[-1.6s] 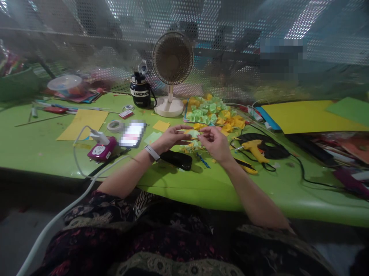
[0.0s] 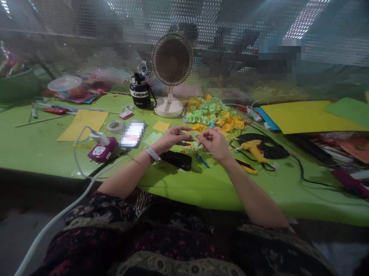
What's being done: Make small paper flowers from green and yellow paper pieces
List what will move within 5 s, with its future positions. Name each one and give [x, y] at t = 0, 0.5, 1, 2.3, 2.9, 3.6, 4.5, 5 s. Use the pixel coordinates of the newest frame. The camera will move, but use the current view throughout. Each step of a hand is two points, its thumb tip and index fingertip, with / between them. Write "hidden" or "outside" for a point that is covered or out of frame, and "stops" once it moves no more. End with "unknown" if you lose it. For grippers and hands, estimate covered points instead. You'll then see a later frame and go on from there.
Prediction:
folded green and yellow paper piece: [194, 135] [194, 138] [194, 137] [192, 136] [158, 137] [157, 142] [178, 158] [179, 160]
black stapler: [177, 160] [177, 160] [177, 160] [177, 160] [177, 160] [180, 167] [195, 158] [195, 159]
left hand: [192, 137]/[192, 131] [192, 138]/[189, 138] [193, 138]/[189, 138] [191, 135]/[188, 136] [156, 136]/[153, 137] [154, 141]/[152, 142] [175, 159]/[174, 159] [181, 158]/[176, 157]
right hand: [194, 135]/[201, 139] [194, 137]/[200, 139] [195, 137]/[200, 139] [193, 137]/[199, 138] [187, 150]/[174, 142] [186, 166]/[181, 163] [197, 159]/[193, 153] [183, 142]/[183, 143]

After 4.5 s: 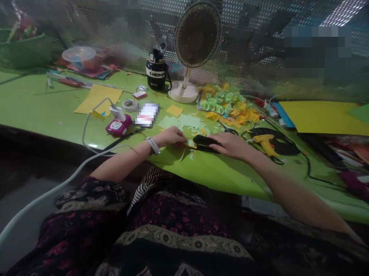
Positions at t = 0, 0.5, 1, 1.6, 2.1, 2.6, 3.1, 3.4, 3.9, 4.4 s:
right hand: [209, 145]/[205, 139] [199, 126]/[198, 127] [187, 125]/[185, 127] [187, 127]/[185, 128] stops

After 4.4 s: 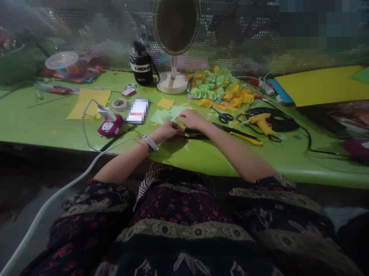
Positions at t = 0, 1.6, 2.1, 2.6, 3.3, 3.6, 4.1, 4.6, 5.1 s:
folded green and yellow paper piece: [185, 133] hidden hidden [182, 133] [186, 132] [181, 112] [185, 109] stops
black stapler: [198, 133] [195, 135] [195, 135] [201, 132] [203, 130] stops
left hand: [186, 133]/[181, 132] [213, 119]/[201, 127] [209, 119]/[201, 126] [200, 105]/[203, 102] [186, 135]/[186, 130] [177, 112]/[177, 109] [182, 110]/[183, 103] stops

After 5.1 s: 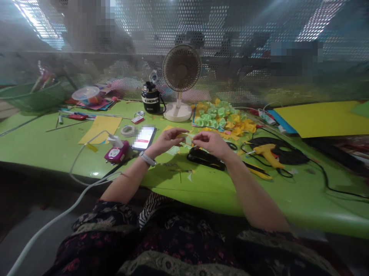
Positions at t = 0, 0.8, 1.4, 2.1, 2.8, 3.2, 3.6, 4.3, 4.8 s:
left hand: [185, 140]/[187, 132] [185, 140]/[187, 132] [187, 142]/[190, 135] [190, 149]/[192, 134] [191, 148]/[192, 134] [191, 150]/[192, 137] [190, 151]/[194, 134] [184, 139]/[186, 124] [185, 142]/[189, 124]
right hand: [192, 142]/[193, 141] [192, 142]/[193, 141] [192, 145]/[192, 143] [191, 144]/[189, 136] [191, 142]/[187, 143] [184, 144]/[190, 152] [189, 140]/[191, 143] [190, 136]/[193, 140] [191, 138]/[193, 139]

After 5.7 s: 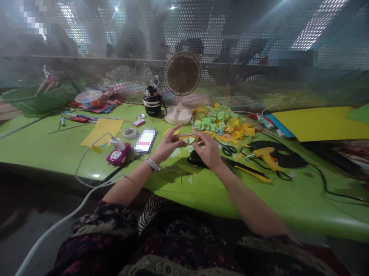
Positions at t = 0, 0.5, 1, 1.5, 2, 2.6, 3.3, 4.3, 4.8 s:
left hand: [186, 141]/[183, 125] [186, 141]/[186, 128] [187, 142]/[186, 128] [184, 137]/[183, 128] [188, 141]/[185, 129] [184, 139]/[187, 131] [190, 143]/[188, 140] [185, 137]/[185, 132] [187, 138]/[188, 136]
right hand: [194, 142]/[190, 134] [194, 141]/[188, 138] [193, 142]/[187, 140] [189, 147]/[184, 137] [190, 138]/[193, 135] [195, 135]/[194, 133] [192, 137]/[191, 135] [197, 137]/[194, 134] [202, 132]/[197, 131]

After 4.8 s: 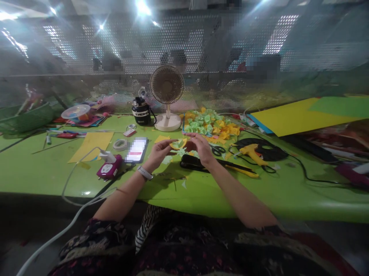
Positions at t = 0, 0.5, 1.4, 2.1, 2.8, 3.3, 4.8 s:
right hand: [189, 137]/[185, 136] [187, 140]/[184, 138] [186, 144]/[184, 140] [185, 147]/[178, 145] [184, 148]/[177, 145] [185, 148]/[177, 145] [180, 149]/[173, 138]

